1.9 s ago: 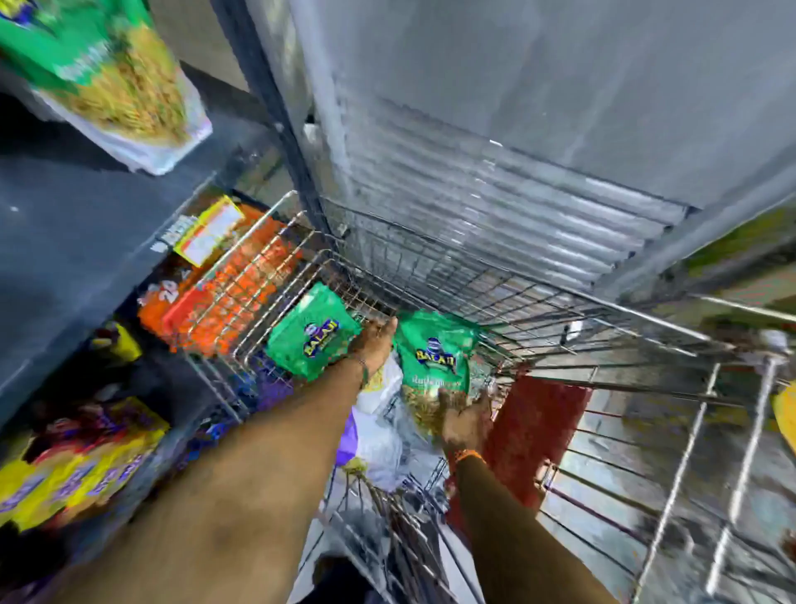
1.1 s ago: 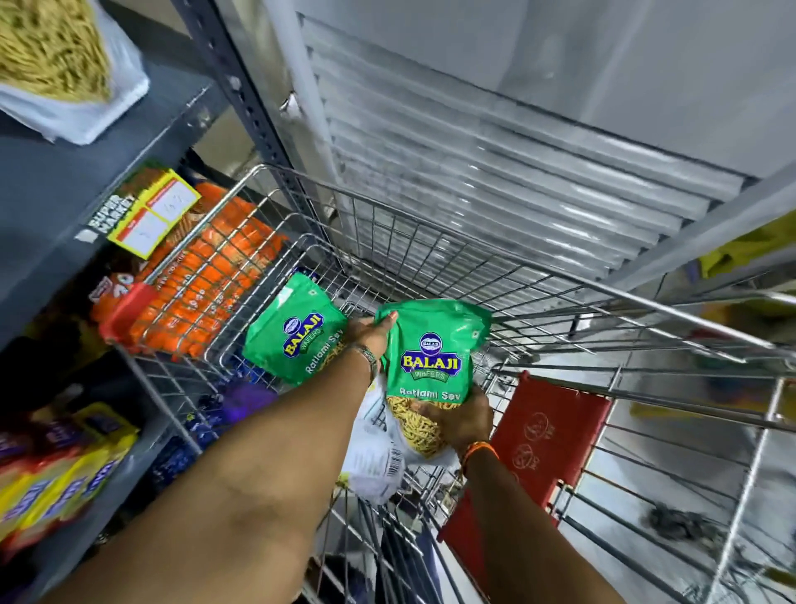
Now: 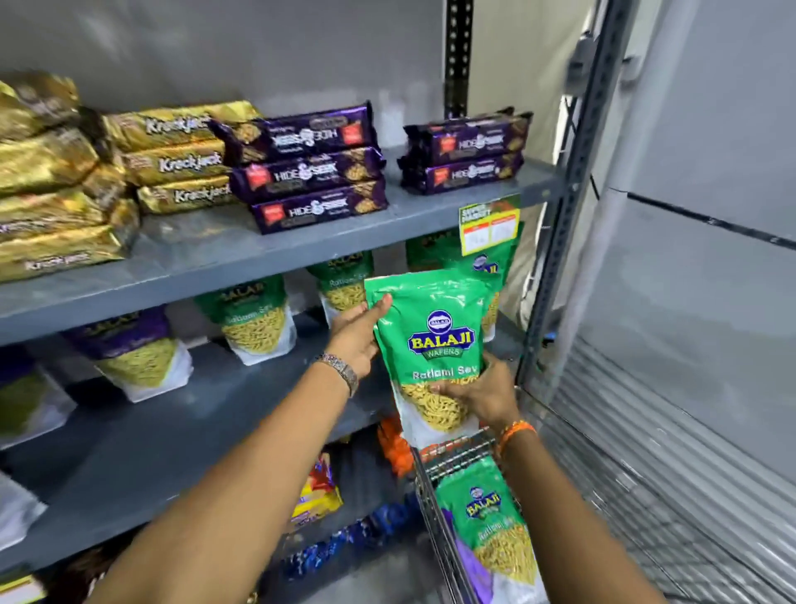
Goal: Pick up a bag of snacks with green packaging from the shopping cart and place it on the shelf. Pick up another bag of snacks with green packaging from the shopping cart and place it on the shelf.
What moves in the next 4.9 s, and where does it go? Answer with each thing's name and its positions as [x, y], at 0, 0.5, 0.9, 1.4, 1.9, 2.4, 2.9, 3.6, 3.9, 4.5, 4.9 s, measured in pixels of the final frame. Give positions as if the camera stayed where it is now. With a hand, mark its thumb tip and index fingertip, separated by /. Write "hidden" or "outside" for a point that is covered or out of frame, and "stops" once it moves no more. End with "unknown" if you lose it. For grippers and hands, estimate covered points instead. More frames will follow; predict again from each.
green Balaji Ratlami Sev bag: [435, 357] [386, 311] [387, 313] stops
green Balaji Ratlami Sev bag: [491, 529] [491, 529] [491, 529] [491, 529] [492, 521] [492, 525] [513, 500] [370, 384] [309, 349] [297, 346] [295, 350]
left hand: [393, 302]/[388, 303] [342, 275]/[347, 274] [349, 274]/[344, 271] [429, 379]/[421, 371] [471, 479]/[470, 499] [468, 513]/[462, 510] [479, 467]/[474, 475] [311, 346]/[309, 344] [253, 314]/[242, 314] [242, 323]/[233, 313] [308, 378]/[298, 359]
right hand: [429, 393]/[447, 368] [380, 333]/[402, 318] [381, 343]/[408, 325] [525, 436]/[536, 413] [515, 548]/[536, 531] [504, 549]/[518, 541] [526, 536]/[532, 516] [378, 430]/[388, 398] [305, 383]/[325, 352] [302, 379]/[323, 347] [385, 401]/[395, 367]

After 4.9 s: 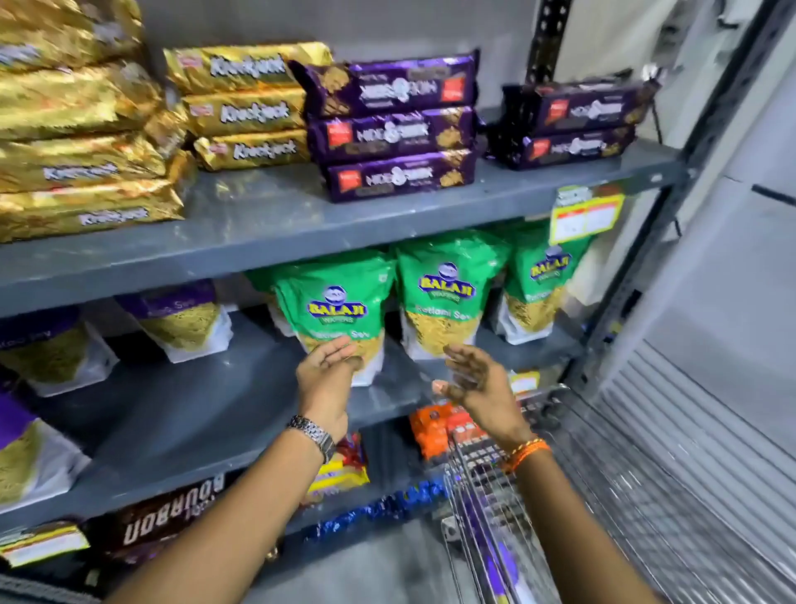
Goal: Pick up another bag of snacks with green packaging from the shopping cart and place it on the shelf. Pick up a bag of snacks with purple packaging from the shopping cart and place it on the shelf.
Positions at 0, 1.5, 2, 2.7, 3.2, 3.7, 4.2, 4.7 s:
purple Balaji Aloo Sev bag: [498, 560] [508, 569] [522, 576] [593, 488] [445, 437] [207, 388] [148, 382] [150, 381]
left hand: [361, 363]/[350, 341] [517, 502]/[515, 512] [500, 513]/[504, 516] [562, 457]/[554, 437] [420, 404]/[415, 395] [168, 365]/[163, 360] [95, 363]/[94, 368] [163, 413]/[138, 385]
right hand: [439, 395]/[450, 358] outside/[526, 579] outside/[532, 592] [606, 576]/[596, 530] [461, 522]/[448, 461] [226, 440]/[221, 384] [174, 420]/[172, 377] [176, 311]/[164, 313]

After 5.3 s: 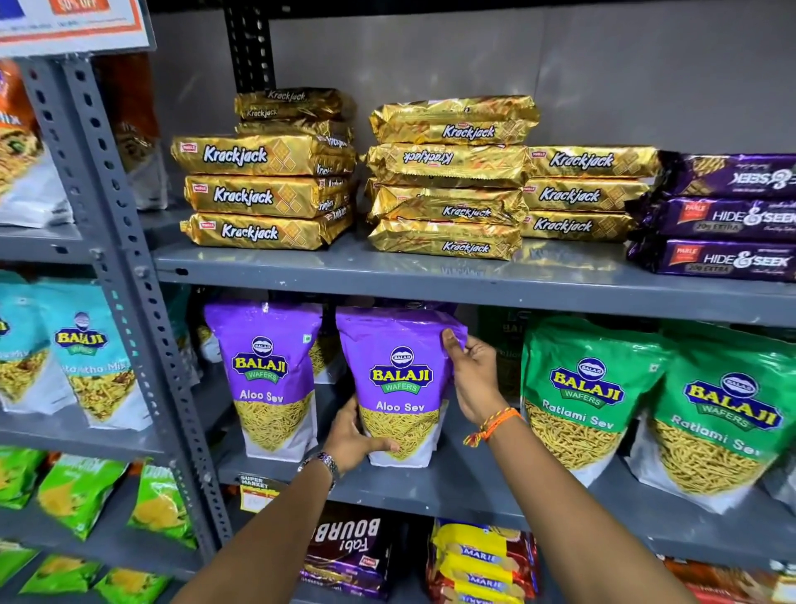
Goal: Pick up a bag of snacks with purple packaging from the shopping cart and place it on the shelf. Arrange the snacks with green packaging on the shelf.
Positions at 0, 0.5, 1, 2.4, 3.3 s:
green Balaji Ratlami Sev bag: [582, 399] [582, 399] [577, 397] [540, 402] [540, 402]
left hand: [401, 453]/[383, 403] [424, 459]/[410, 440] [537, 442]/[538, 420] [667, 458]/[651, 435] [677, 503]/[662, 446]
right hand: [444, 335]/[436, 336] [567, 439]/[584, 425] [602, 474]/[598, 444] [751, 511]/[757, 476] [737, 491]/[720, 449]

